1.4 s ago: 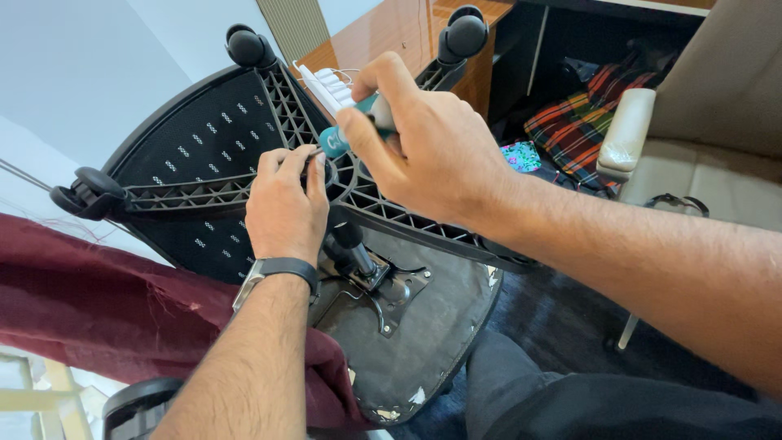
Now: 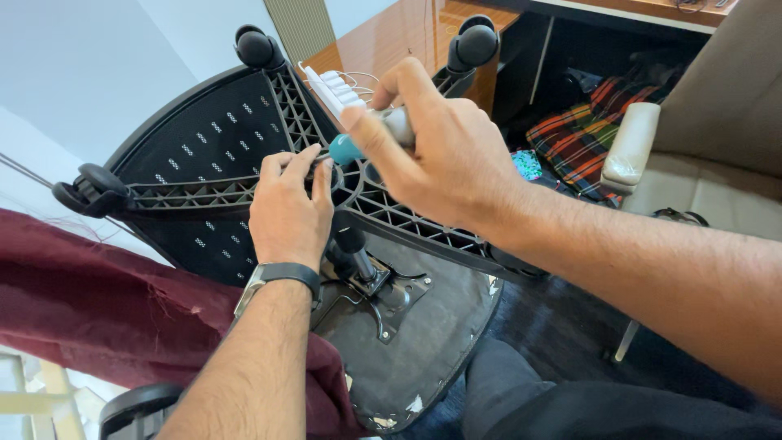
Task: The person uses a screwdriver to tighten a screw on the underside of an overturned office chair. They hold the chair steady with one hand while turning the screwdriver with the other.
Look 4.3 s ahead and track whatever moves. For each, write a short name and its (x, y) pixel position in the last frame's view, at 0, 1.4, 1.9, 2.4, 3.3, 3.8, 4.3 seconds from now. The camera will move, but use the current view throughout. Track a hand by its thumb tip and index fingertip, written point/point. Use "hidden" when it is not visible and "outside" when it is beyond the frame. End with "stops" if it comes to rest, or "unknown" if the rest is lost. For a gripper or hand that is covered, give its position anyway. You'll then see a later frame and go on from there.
teal and grey screwdriver: (349, 145) (354, 139) (353, 139) (355, 142) (369, 151) (359, 150) (364, 163)
right hand: (372, 136)/(395, 113) (371, 116)/(384, 96) (374, 122)/(388, 104) (370, 125)/(393, 105) (393, 147)/(399, 100) (366, 161)/(382, 118) (355, 149)/(383, 88)

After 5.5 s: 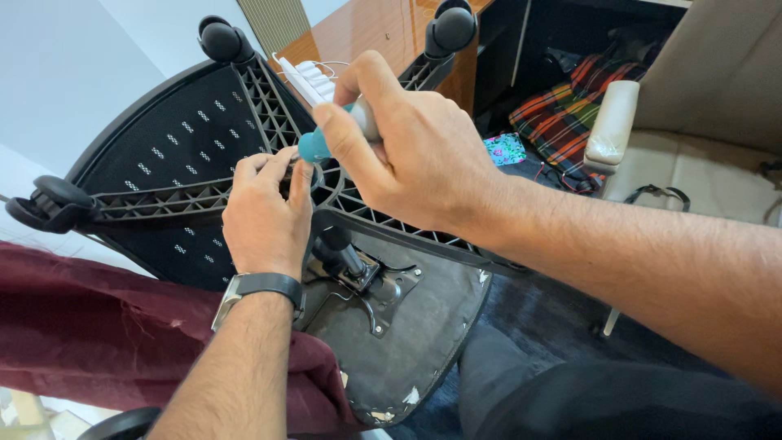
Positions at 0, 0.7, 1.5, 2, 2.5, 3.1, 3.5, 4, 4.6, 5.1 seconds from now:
right hand: (335, 127)/(352, 104) (322, 161)/(333, 109) (340, 124)/(343, 76) (333, 137)/(346, 108) (332, 157)/(334, 116) (325, 153)/(339, 104) (321, 148)/(335, 99) (324, 152)/(345, 112) (333, 140)/(357, 114) (341, 141)/(356, 100)

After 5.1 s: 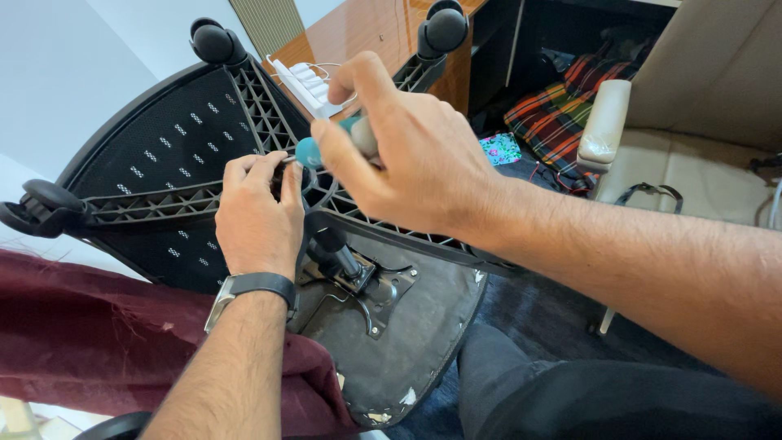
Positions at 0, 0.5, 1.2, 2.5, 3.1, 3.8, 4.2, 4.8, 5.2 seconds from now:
teal and grey screwdriver: (314, 149) (316, 148) (319, 150) (317, 150) (320, 145) (320, 141) (319, 148) (319, 148) (315, 129)
right hand: (333, 141)/(349, 99) (324, 148)/(337, 93) (318, 140)/(340, 98) (321, 131)/(351, 96) (345, 124)/(357, 96) (345, 111)/(358, 92) (321, 115)/(347, 71) (330, 128)/(351, 77) (329, 135)/(338, 78)

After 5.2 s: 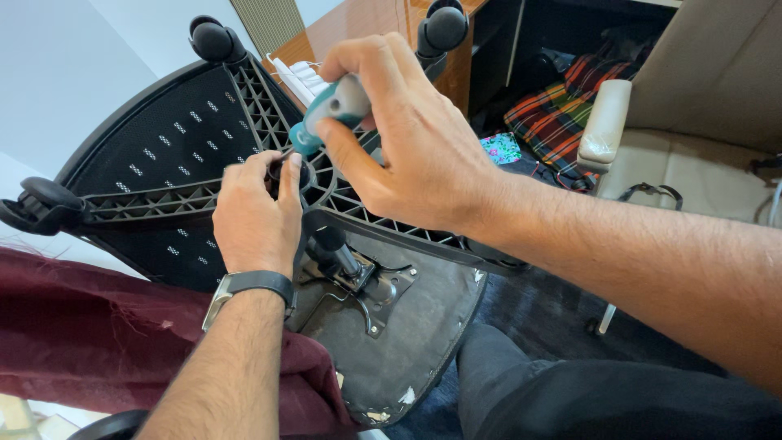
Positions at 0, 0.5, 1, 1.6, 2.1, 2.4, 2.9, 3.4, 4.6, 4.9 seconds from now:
teal and grey screwdriver: (314, 126) (323, 133) (312, 148) (309, 155) (309, 148) (312, 147) (310, 138) (318, 138) (312, 138) (310, 134)
right hand: (329, 132)/(337, 74) (347, 108)/(362, 60) (318, 162)/(317, 105) (313, 179)/(310, 121) (294, 173)/(307, 115) (315, 143)/(324, 99) (343, 152)/(319, 99) (341, 123)/(348, 75) (332, 117)/(345, 81) (308, 141)/(330, 77)

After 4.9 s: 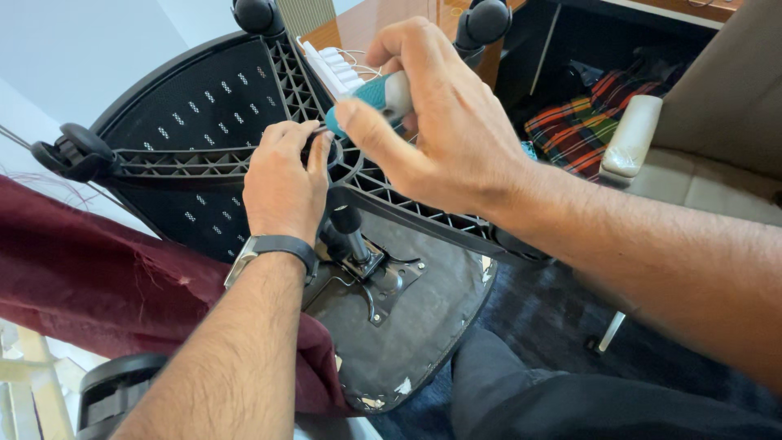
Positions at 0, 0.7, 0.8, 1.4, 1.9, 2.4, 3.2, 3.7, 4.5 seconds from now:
teal and grey screwdriver: (354, 108) (291, 98) (290, 97) (309, 70) (327, 73) (294, 92) (279, 82) (299, 75) (302, 75)
left hand: (329, 135)/(319, 127) (320, 128)/(316, 120) (318, 132)/(317, 125) (312, 135)/(301, 114) (317, 129)/(314, 124) (315, 128)/(310, 127) (306, 126)/(306, 116) (310, 126)/(304, 126) (310, 130)/(308, 124)
right hand: (352, 114)/(381, 55) (256, 70)/(278, 77) (241, 48)/(283, 71) (333, 0)/(329, 29) (286, 89)/(309, 66) (286, 73)/(318, 96) (269, 96)/(282, 94) (295, 63)/(301, 80) (314, 68)/(325, 80)

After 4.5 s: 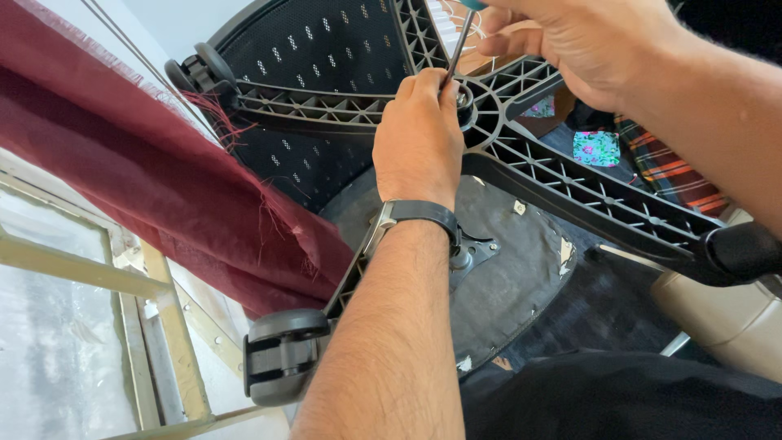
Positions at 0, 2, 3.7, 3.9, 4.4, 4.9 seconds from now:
teal and grey screwdriver: (470, 17) hidden (490, 17) (490, 20) (496, 19) (482, 22)

